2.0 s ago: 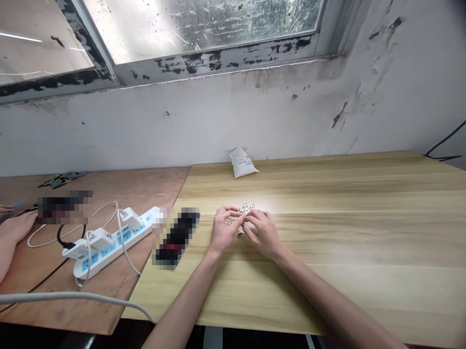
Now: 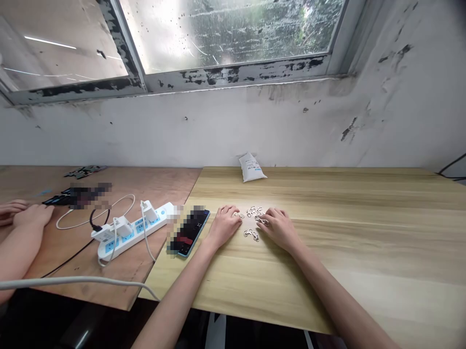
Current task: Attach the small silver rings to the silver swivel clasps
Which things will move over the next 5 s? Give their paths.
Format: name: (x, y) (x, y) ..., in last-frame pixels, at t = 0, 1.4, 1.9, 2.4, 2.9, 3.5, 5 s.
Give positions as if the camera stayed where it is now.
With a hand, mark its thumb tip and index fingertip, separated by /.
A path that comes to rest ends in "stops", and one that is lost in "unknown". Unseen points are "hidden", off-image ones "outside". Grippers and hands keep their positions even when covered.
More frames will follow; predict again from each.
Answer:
left hand: (240, 222)/(243, 225) (244, 220)/(245, 222) (246, 223)/(245, 224) (248, 225)/(248, 227) (250, 224)/(250, 225) (250, 222)/(250, 220) (237, 220)/(238, 222)
right hand: (259, 222)/(260, 221) (257, 226)/(258, 235) (257, 224)/(256, 226) (255, 223)/(255, 224) (253, 225)/(250, 222) (253, 225)/(249, 228) (267, 223)/(267, 228)

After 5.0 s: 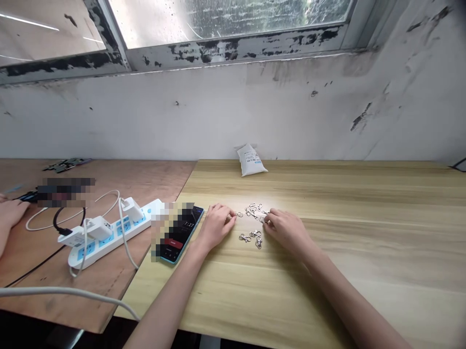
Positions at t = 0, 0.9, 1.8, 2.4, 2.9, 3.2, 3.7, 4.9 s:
silver swivel clasp: (262, 220) (254, 222) (255, 220) (253, 224) (257, 219) (254, 223) (253, 225) (260, 217)
small silver ring: (236, 216) (250, 222) (249, 221) (248, 225) (249, 223) (249, 220) (251, 221) (251, 228)
left hand: (235, 218)/(236, 221) (251, 223)/(252, 224) (249, 222)/(249, 225) (249, 225)/(249, 227) (248, 224)/(249, 227) (248, 221)/(249, 223) (252, 221)/(251, 224) (249, 228)/(250, 231)
right hand: (268, 222)/(268, 227) (257, 224)/(256, 228) (259, 223)/(260, 228) (256, 225)/(256, 229) (260, 215)/(260, 221) (254, 224)/(259, 231) (256, 231)/(256, 237) (265, 220)/(261, 223)

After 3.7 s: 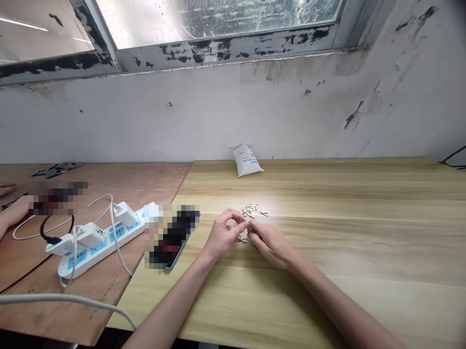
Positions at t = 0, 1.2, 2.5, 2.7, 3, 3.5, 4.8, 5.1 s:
silver swivel clasp: (249, 226) (256, 218) (249, 224) stops
right hand: (252, 233)/(252, 239) (261, 221)/(257, 224) (255, 224)/(252, 228) (255, 224)/(252, 226) (256, 224)/(253, 225) (252, 228)/(248, 226) (250, 228)/(244, 228) (253, 225)/(248, 230)

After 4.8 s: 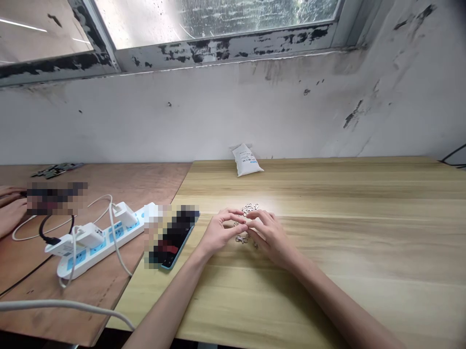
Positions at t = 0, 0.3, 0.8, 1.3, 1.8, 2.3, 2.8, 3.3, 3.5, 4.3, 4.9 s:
silver swivel clasp: (247, 225) (247, 225) (252, 233) stops
silver swivel clasp: hidden hidden hidden hidden hidden (247, 223) (243, 220) (244, 222) (244, 222) (243, 215) (240, 214)
left hand: (248, 227)/(248, 225) (245, 224)/(245, 225) (234, 225)/(235, 221) (242, 226)/(241, 223) (241, 224)/(240, 226) (241, 219)/(238, 218) (242, 224)/(240, 222) (241, 220)/(241, 220) (240, 220)/(241, 220) (241, 221)/(242, 222) (235, 216)/(236, 218)
right hand: (250, 228)/(244, 228) (252, 225)/(248, 230) (257, 227)/(258, 234) (253, 218)/(251, 218) (251, 218)/(251, 224) (254, 224)/(252, 225) (243, 218)/(243, 225) (244, 220)/(246, 228) (244, 220)/(247, 228) (244, 213)/(242, 221) (248, 221)/(248, 222)

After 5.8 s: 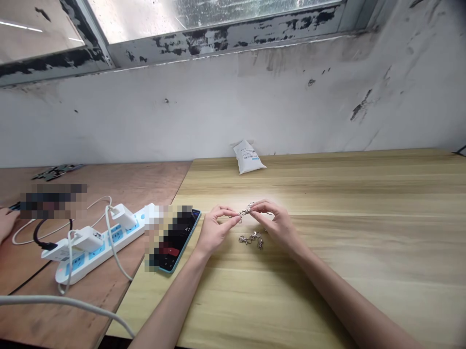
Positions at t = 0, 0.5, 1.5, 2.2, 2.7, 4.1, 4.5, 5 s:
silver swivel clasp: (245, 212) (246, 213) (246, 213) (247, 214) (245, 213) (238, 256) stops
silver swivel clasp: hidden hidden hidden hidden hidden (268, 212) (264, 213) (263, 222)
left hand: (241, 218)/(240, 219) (242, 220)/(241, 221) (241, 219)/(240, 220) (248, 225)/(246, 222) (243, 220)/(243, 219) (240, 224)/(242, 225) (239, 222)/(243, 221) (237, 218)/(239, 222)
right hand: (252, 212)/(250, 214) (252, 212)/(249, 214) (250, 213)/(249, 217) (253, 214)/(251, 216) (253, 212)/(251, 214) (270, 209)/(270, 213) (269, 214)/(268, 217) (269, 223)/(270, 224)

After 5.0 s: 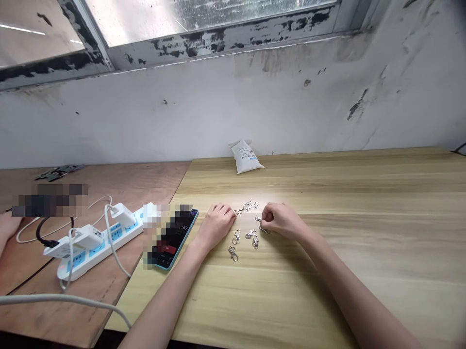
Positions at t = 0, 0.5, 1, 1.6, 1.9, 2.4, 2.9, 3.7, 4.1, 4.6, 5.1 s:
silver swivel clasp: (259, 221) (254, 224) (253, 221) (256, 220) (256, 222) (256, 224) (243, 220) (249, 213) (248, 214) (247, 215) (255, 211)
small silver ring: hidden (232, 220) (234, 216) (234, 215) (234, 215) (236, 220) (238, 219) (244, 227) (239, 221) (242, 223) (255, 222)
left hand: (234, 218)/(236, 221) (230, 221)/(233, 222) (232, 219)/(235, 220) (235, 216)/(235, 216) (235, 217)/(235, 217) (234, 222)/(235, 223) (237, 220)/(239, 219) (245, 228)/(246, 230) (238, 222)/(241, 223) (242, 226)/(245, 225) (255, 225)/(255, 228)
right hand: (265, 222)/(266, 223) (259, 224)/(259, 226) (260, 224)/(252, 221) (261, 218)/(255, 216) (260, 221)/(259, 224) (261, 223)/(258, 226) (245, 221)/(243, 223) (252, 214)/(249, 216) (251, 216)/(247, 217) (251, 216)/(246, 218) (256, 210)/(254, 211)

